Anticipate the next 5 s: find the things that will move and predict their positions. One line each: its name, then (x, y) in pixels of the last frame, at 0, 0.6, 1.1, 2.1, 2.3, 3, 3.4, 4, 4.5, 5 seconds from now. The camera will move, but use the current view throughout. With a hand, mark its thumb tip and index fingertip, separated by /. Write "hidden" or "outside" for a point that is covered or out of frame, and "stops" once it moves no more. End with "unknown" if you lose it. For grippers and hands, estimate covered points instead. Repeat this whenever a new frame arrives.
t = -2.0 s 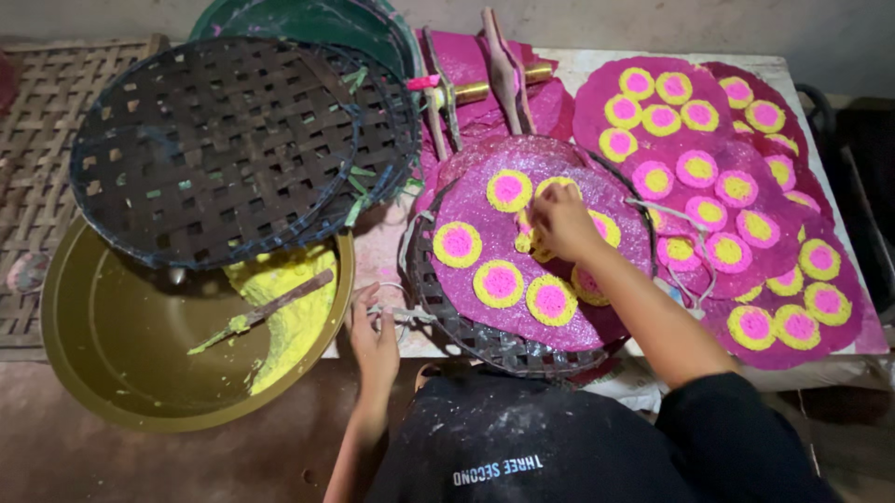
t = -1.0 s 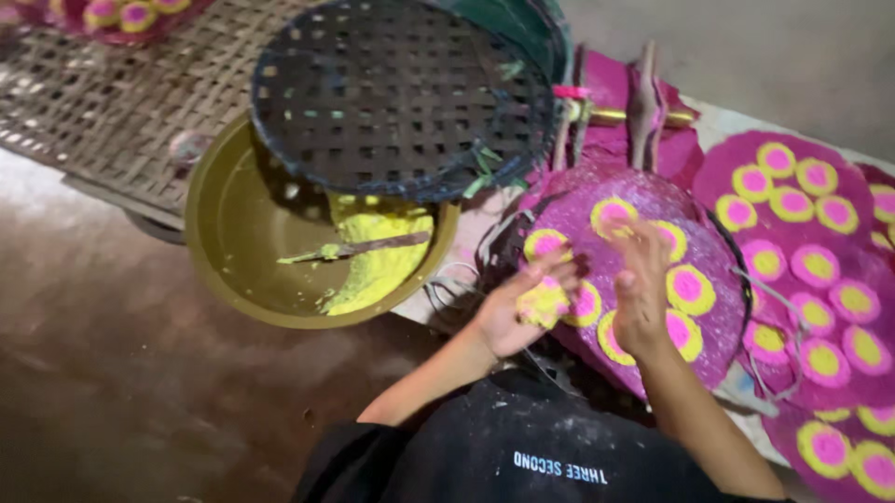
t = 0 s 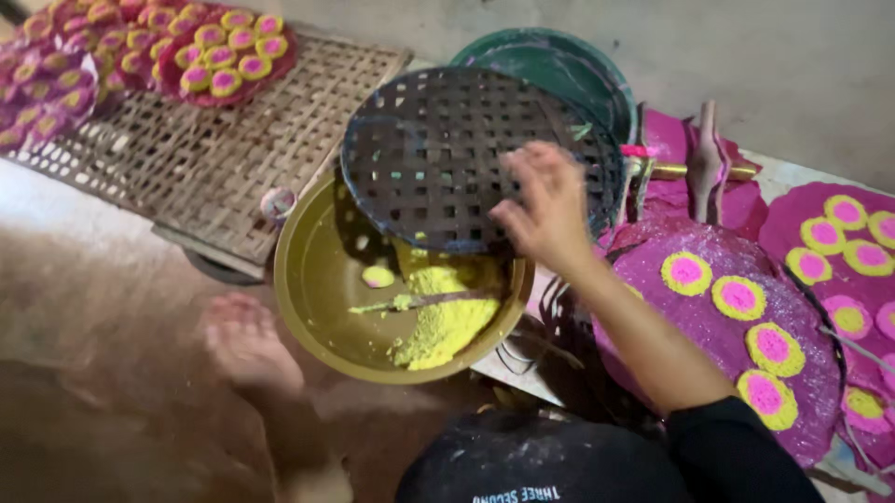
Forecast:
dark woven tray with blue rim: (464, 161) (448, 146) (429, 107) (452, 170) (464, 183) stops
dark woven tray with white rope handles: (706, 342) (706, 342) (706, 342) (686, 327) (679, 330) (688, 347) (694, 352) (714, 342) (711, 322) (728, 324)
pink mat with seven yellow-rimmed crackers: (713, 338) (713, 338) (718, 326) (669, 322) (664, 323) (675, 331) (677, 332) (686, 324) (679, 301) (689, 297)
left hand: (208, 318)/(222, 289) (357, 200)/(354, 173) (353, 250)/(340, 211) (390, 254)/(372, 232) (448, 315)/(408, 294) (609, 322)/(637, 329) (650, 323)/(689, 334) (563, 323)/(596, 323) (551, 327)/(568, 330) (628, 407)/(624, 391)
right hand: (501, 215)/(515, 167) (568, 166)/(600, 131) (663, 404)/(671, 381) (783, 443)/(825, 453) (738, 450)/(729, 435) (754, 452)/(745, 435) (758, 458)/(755, 437) (775, 437)/(767, 422) (805, 405)/(863, 412) (699, 396)/(703, 385)

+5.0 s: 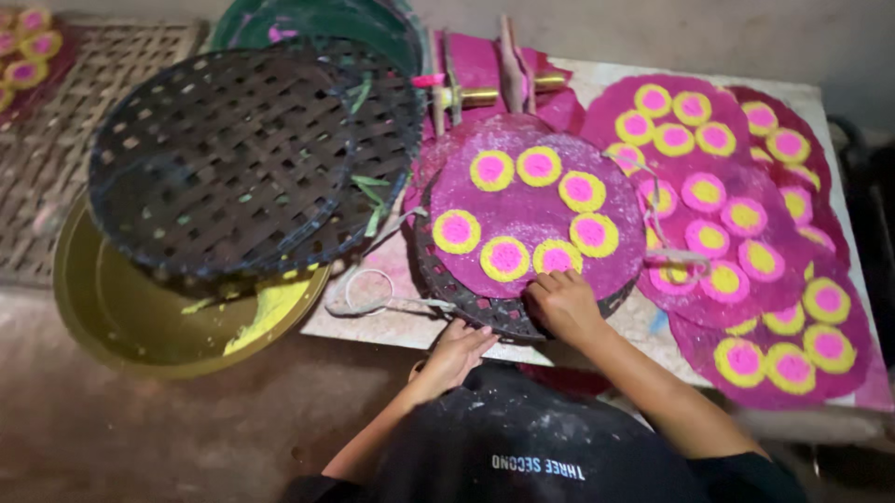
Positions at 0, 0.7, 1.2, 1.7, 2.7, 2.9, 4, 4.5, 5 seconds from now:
dark woven tray with blue rim: (221, 161) (221, 161) (221, 161) (221, 161) (221, 161) (221, 161) (221, 161) (252, 140) (278, 119)
stack of small purple plastic cups: (49, 221) (49, 221) (49, 221) (107, 203) (432, 326) (432, 319) (436, 309) stops
small red plastic cup: hidden hidden hidden hidden hidden (443, 301) (476, 185) stops
small clear plastic cup: hidden hidden hidden hidden hidden (454, 294) (606, 215) (574, 298) (596, 315)
left hand: (486, 330)/(485, 317) (423, 359)/(433, 327) (36, 227)/(80, 216) (171, 227)/(140, 221) (443, 355)/(436, 294) (450, 342)/(435, 294) (411, 327)/(370, 287) (216, 244)/(190, 243) (183, 242)/(171, 219)
right hand: (532, 303)/(532, 292) (532, 264)/(531, 246) unknown

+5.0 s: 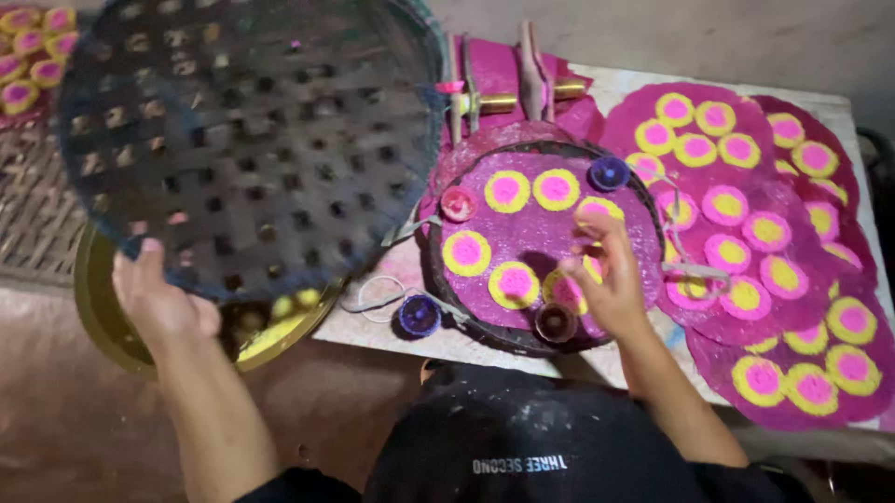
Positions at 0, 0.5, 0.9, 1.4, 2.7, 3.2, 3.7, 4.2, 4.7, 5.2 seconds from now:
dark woven tray with blue rim: (249, 126) (594, 249) (535, 230) (537, 235) (530, 256) stops
pink mat with eight pink-rimmed crackers: (727, 253) (727, 253) (727, 253) (727, 253) (729, 241) outside outside (554, 249) (540, 242) (540, 242)
stack of small purple plastic cups: (417, 316) (417, 316) (417, 316) (417, 316) (417, 316) (417, 316) (417, 316) (417, 316) (417, 316) (395, 331)
left hand: (152, 246)/(141, 223) (475, 269)/(462, 235) (434, 269)/(414, 252) (494, 264)/(486, 236) (685, 165)/(680, 153) (875, 109)/(867, 93) (821, 68)/(802, 53) (450, 224)/(443, 214) (398, 334)/(378, 305) (410, 355)/(377, 318)
right hand: (562, 260)/(579, 212) (717, 289)/(721, 277) (644, 264)/(672, 267) (757, 280)/(762, 285) (850, 257)/(854, 259) outside outside (639, 173)/(646, 166) (482, 294)/(469, 269) (407, 344)/(382, 305)

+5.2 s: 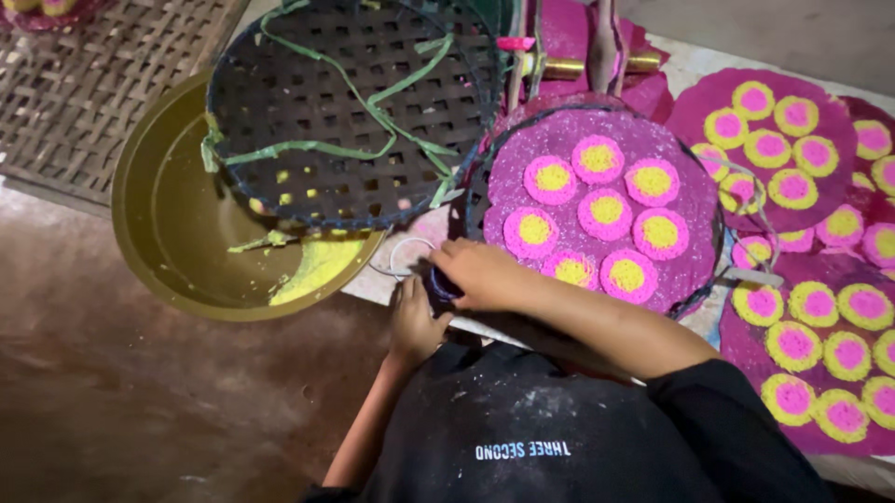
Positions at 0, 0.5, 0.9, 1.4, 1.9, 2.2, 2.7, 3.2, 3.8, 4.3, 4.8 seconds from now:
dark woven tray with green string: (350, 109) (350, 109) (350, 109) (350, 109) (343, 109) (481, 122) (614, 238) (594, 231) (616, 255) stops
pink mat with nine yellow-rimmed crackers: (845, 355) (845, 355) (845, 355) (845, 355) (845, 355) (845, 355) (845, 355) (845, 355) (823, 333) (819, 337) outside
small blue plastic cup: hidden (521, 162) (652, 112) (662, 122) (662, 122) hidden hidden hidden hidden hidden hidden
small dark blue plastic cup: hidden hidden (665, 107) (689, 274) (696, 297) hidden hidden hidden hidden hidden hidden
left hand: (453, 313)/(425, 273) (460, 315)/(429, 265) (450, 320)/(424, 274) (277, 239)/(226, 224) (278, 202)/(259, 181) (373, 231)/(362, 190) (496, 268)/(489, 244) (483, 255)/(464, 235) (750, 353)/(748, 338) (721, 313)/(704, 307) (881, 337)/(873, 338)
right hand: (457, 301)/(437, 258) (515, 191)/(529, 136) (624, 137)/(673, 91) (654, 295)/(699, 240) (569, 223)/(576, 190) (733, 212)/(710, 168) (748, 281)/(764, 264) (719, 271)/(745, 255) outside outside outside

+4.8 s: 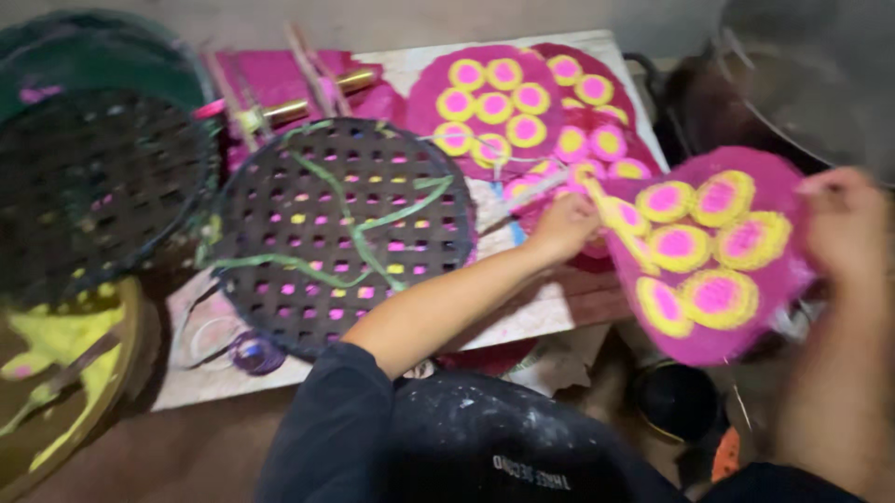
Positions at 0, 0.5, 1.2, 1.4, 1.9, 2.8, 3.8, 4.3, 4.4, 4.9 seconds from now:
dark woven tray with wide gaps: (91, 196) (91, 196) (91, 196) (91, 196) (91, 196) (91, 196) (85, 131) (376, 235) (381, 243) (360, 239)
pink mat with nine yellow-rimmed crackers: (685, 247) (501, 190) (353, 225) stops
stack of small purple plastic cups: (257, 352) (263, 347) (270, 340) (275, 341) (244, 348) (273, 349) stops
small translucent purple plastic cup: hidden hidden hidden hidden hidden (318, 159) (420, 178) (421, 168) stops
left hand: (605, 221)/(603, 224) (373, 161)/(375, 160) (269, 338)/(228, 310) (292, 361)/(241, 320) (257, 350)/(196, 317) (257, 321)/(192, 278) outside (239, 306)/(231, 276) (252, 309)/(239, 280) (224, 292)/(198, 269)

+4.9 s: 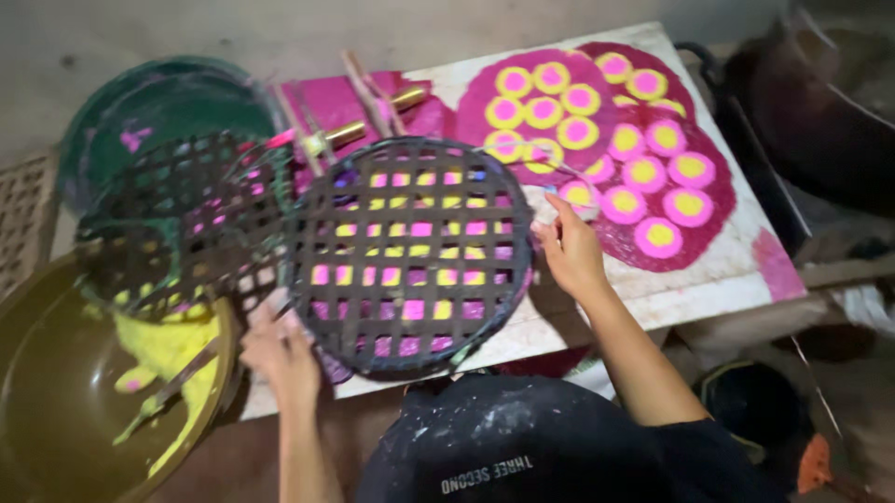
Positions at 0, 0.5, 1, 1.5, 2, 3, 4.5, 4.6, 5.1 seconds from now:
dark woven tray with wide gaps: (410, 257) (387, 273) stops
pink mat with eight yellow-rimmed crackers: (541, 113) (541, 113) (546, 114) (551, 114) (556, 121) (478, 69) (444, 219) stops
left hand: (294, 323)/(268, 303) (406, 197)/(397, 165) (479, 120)/(471, 109) (499, 113)/(489, 116) (491, 114)/(479, 115) (332, 73)/(325, 74) (316, 355)/(304, 346) (342, 377)/(315, 362) (365, 385)/(306, 340)
right hand: (539, 227)/(550, 199) (660, 203)/(661, 194) (629, 120)/(625, 116) (621, 85)/(631, 85) (625, 86)/(633, 86) unknown

